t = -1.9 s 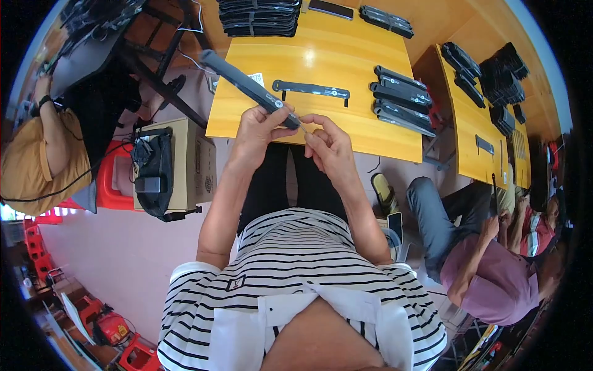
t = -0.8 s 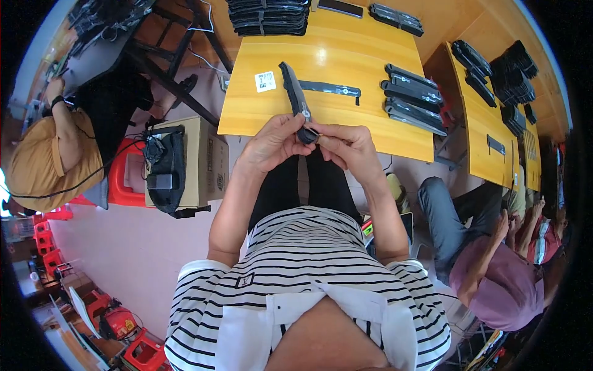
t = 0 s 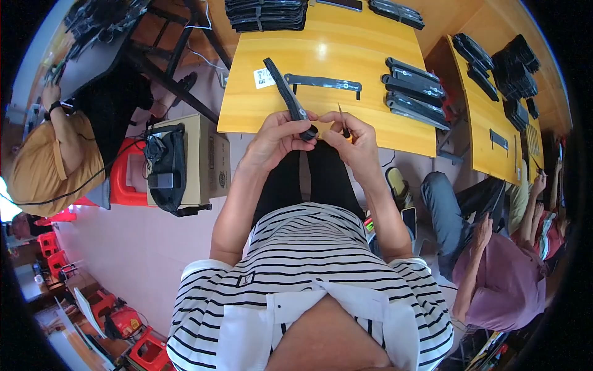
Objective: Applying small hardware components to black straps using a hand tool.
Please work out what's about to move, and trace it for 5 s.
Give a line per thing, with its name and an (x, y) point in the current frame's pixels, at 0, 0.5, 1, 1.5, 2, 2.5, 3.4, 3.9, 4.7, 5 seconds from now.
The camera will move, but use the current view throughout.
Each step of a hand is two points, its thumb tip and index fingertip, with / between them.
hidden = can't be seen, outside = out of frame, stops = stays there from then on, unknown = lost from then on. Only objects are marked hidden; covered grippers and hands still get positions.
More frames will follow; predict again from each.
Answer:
bunch of black straps: (290, 99) (303, 111) (310, 118) (324, 93) (334, 90) (332, 104) (249, 99) (255, 87) stops
black strap with white logo: hidden hidden (324, 131) (334, 117) (344, 87) (364, 32) (402, 36) (354, 111) (322, 106) (322, 94)
small yellow-handled screwdriver: (345, 128) (344, 136) (346, 113) (352, 111) (369, 75) outside (446, 15) (415, 103) (380, 110) (374, 96)
left hand: (304, 121)/(314, 119) (319, 142)/(326, 136) (320, 144)/(328, 139) (327, 116)/(336, 127) (339, 110)/(343, 119) (328, 135)/(327, 151) (267, 118)/(260, 115) (296, 97)/(287, 85) (285, 103)/(284, 105) (286, 88)/(284, 91)
right hand: (323, 133)/(318, 122) (327, 145)/(330, 141) (331, 122)/(333, 122) (335, 113)/(334, 109) (348, 70)/(350, 73) outside/(372, 2) (422, 10)/(423, 9) (386, 108)/(376, 105) (363, 109)/(366, 112) (361, 95)/(363, 100)

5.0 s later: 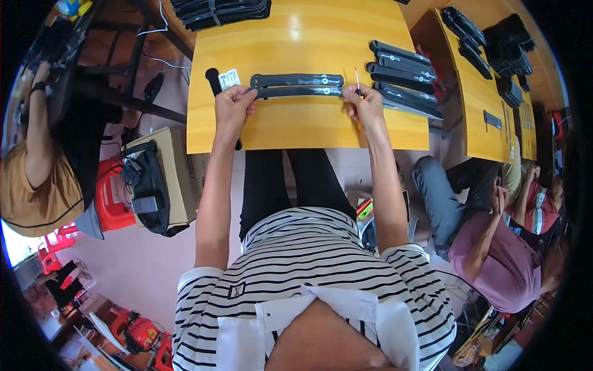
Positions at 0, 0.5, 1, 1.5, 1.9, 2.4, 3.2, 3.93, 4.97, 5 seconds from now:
bunch of black straps: (219, 95) (219, 95) (219, 95) (219, 95) (219, 95) (219, 95) (219, 95) (220, 107) (206, 134) (203, 134)
small yellow-handled screwdriver: (359, 89) (356, 86) (358, 85) (356, 83) (355, 84) (355, 84) (354, 80) (354, 100) (312, 168) (308, 168)
left hand: (255, 91)/(254, 93) (257, 85)/(254, 87) (257, 85)/(253, 87) (258, 85)/(253, 86) (257, 85)/(251, 88) (257, 85)/(252, 87) (260, 84)/(251, 85) (231, 113)/(212, 116) (244, 136)/(249, 124) (244, 136)/(248, 125)
right hand: (343, 89)/(346, 94) (343, 86)/(343, 91) (343, 85)/(344, 90) (343, 84)/(345, 89) (343, 84)/(344, 90) (343, 84)/(344, 91) (343, 83)/(346, 88) (347, 97)/(349, 98) (302, 153)/(285, 143) (303, 156)/(286, 143)

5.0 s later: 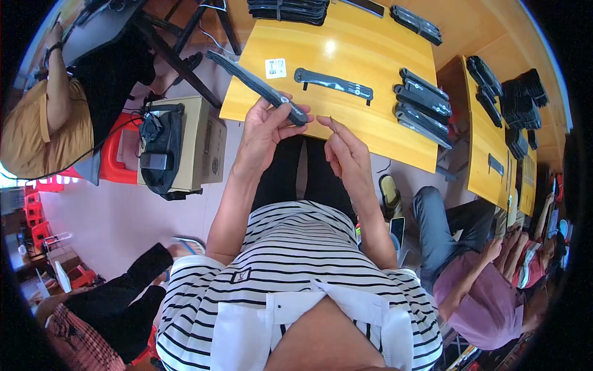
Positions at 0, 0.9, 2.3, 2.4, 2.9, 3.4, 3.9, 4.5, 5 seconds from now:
bunch of black straps: (258, 86) (257, 84) (266, 101) (264, 83) (266, 88) (298, 99) (310, 101) (318, 100) (323, 101)
small yellow-handled screwdriver: (335, 147) (326, 152) (332, 165) (336, 161) (341, 157) (337, 141) (338, 146) (340, 146) (341, 151)
left hand: (288, 104)/(292, 98) (299, 109)/(298, 96) (317, 121)/(316, 108) (314, 117)/(313, 104) (313, 116)/(315, 107) (309, 115)/(319, 117) (316, 116)/(326, 125) (324, 128)/(331, 120) (325, 139)/(334, 127)
right hand: (334, 134)/(320, 122) (324, 145)/(317, 117) (330, 136)/(324, 118) (331, 137)/(326, 120) (336, 139)/(329, 129) (338, 146)/(328, 126) (344, 152)/(330, 130) (343, 149)/(333, 131) (347, 151)/(330, 140)

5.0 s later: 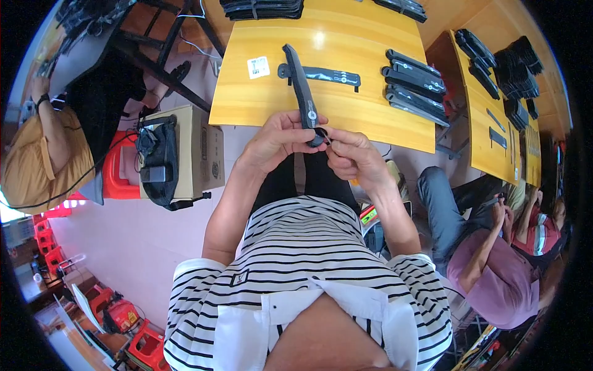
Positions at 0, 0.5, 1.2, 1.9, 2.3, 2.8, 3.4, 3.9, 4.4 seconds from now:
bunch of black straps: (304, 95) (311, 98) (339, 96) (354, 101) (359, 85) (263, 89) (244, 83) stops
black strap with white logo: (322, 134) (330, 137) (340, 122) (374, 60) (392, 17) (421, 4) (399, 81) (324, 118) (320, 89)
small yellow-handled screwdriver: (331, 143) (350, 137) (359, 115) (401, 46) outside outside (437, 91) (389, 133) (375, 98)
left hand: (312, 133)/(321, 119) (326, 140)/(331, 129) (335, 128)/(343, 134) (350, 121)/(352, 133) (342, 118)/(346, 131) (260, 108)/(271, 118) (289, 121)/(292, 126) (300, 114)/(310, 113) (280, 85)/(282, 87)
right hand: (336, 142)/(318, 133) (332, 142)/(330, 133) (344, 117)/(343, 115) (384, 37)/(389, 49) outside outside (438, 78)/(415, 70) (369, 139)/(368, 134) (361, 94)/(363, 97)

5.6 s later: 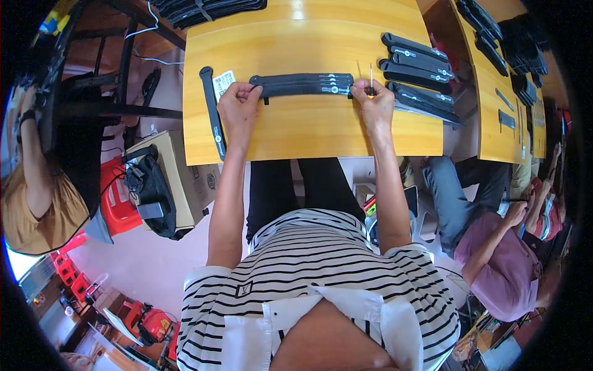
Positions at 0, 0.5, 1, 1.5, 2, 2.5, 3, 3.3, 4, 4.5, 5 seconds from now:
bunch of black straps: (212, 111) (212, 111) (212, 111) (212, 111) (215, 103) (243, 131) (242, 119) (260, 106) (243, 118) (246, 110) (245, 111)
small yellow-handled screwdriver: (372, 87) (370, 86) (366, 85) (364, 80) (335, 164) (318, 166) (371, 166) (366, 177) (348, 171) (350, 174) (353, 183)
left hand: (260, 87)/(255, 90) (259, 87)/(254, 89) (256, 86)/(252, 90) (256, 84)/(248, 85) (229, 120)/(210, 120) (267, 140)/(267, 121) (291, 121)/(297, 114) (326, 143)/(328, 125) (297, 130)/(308, 118) (305, 133)/(311, 122) (317, 139)/(317, 125)
right hand: (353, 89)/(355, 88) (352, 87)/(354, 87) (351, 85)/(353, 86) (351, 83)/(356, 85) (326, 155)/(326, 153) (298, 170)/(299, 149) (338, 162)/(345, 136) (353, 149)/(348, 153) (350, 176)/(341, 150) (350, 177)/(338, 152) (347, 170)/(336, 146)

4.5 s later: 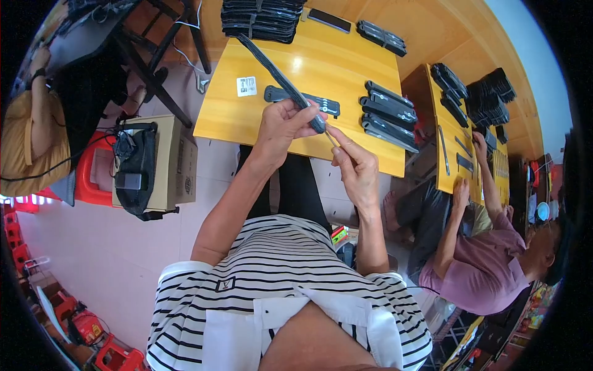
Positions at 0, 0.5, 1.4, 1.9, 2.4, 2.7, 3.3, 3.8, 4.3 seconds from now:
bunch of black straps: (283, 81) (282, 81) (289, 92) (287, 86) (287, 82) (281, 88) (294, 96) (299, 89) (301, 92)
small yellow-handled screwdriver: (336, 146) (338, 155) (339, 172) (333, 151) (335, 148) (336, 165) (340, 165) (339, 165) (332, 155)
left hand: (313, 106)/(316, 106) (320, 113)/(319, 108) (319, 120)/(320, 118) (325, 121)/(323, 118) (329, 129)/(321, 118) (326, 132)/(321, 119) (326, 128)/(324, 125) (329, 133)/(324, 128) (328, 138)/(324, 133)
right hand: (336, 150)/(331, 127) (333, 149)/(329, 126) (334, 156)/(328, 131) (333, 152)/(328, 130) (336, 149)/(331, 128) (336, 148)/(329, 129) (337, 154)/(331, 132) (336, 156)/(331, 135) (332, 160)/(327, 139)

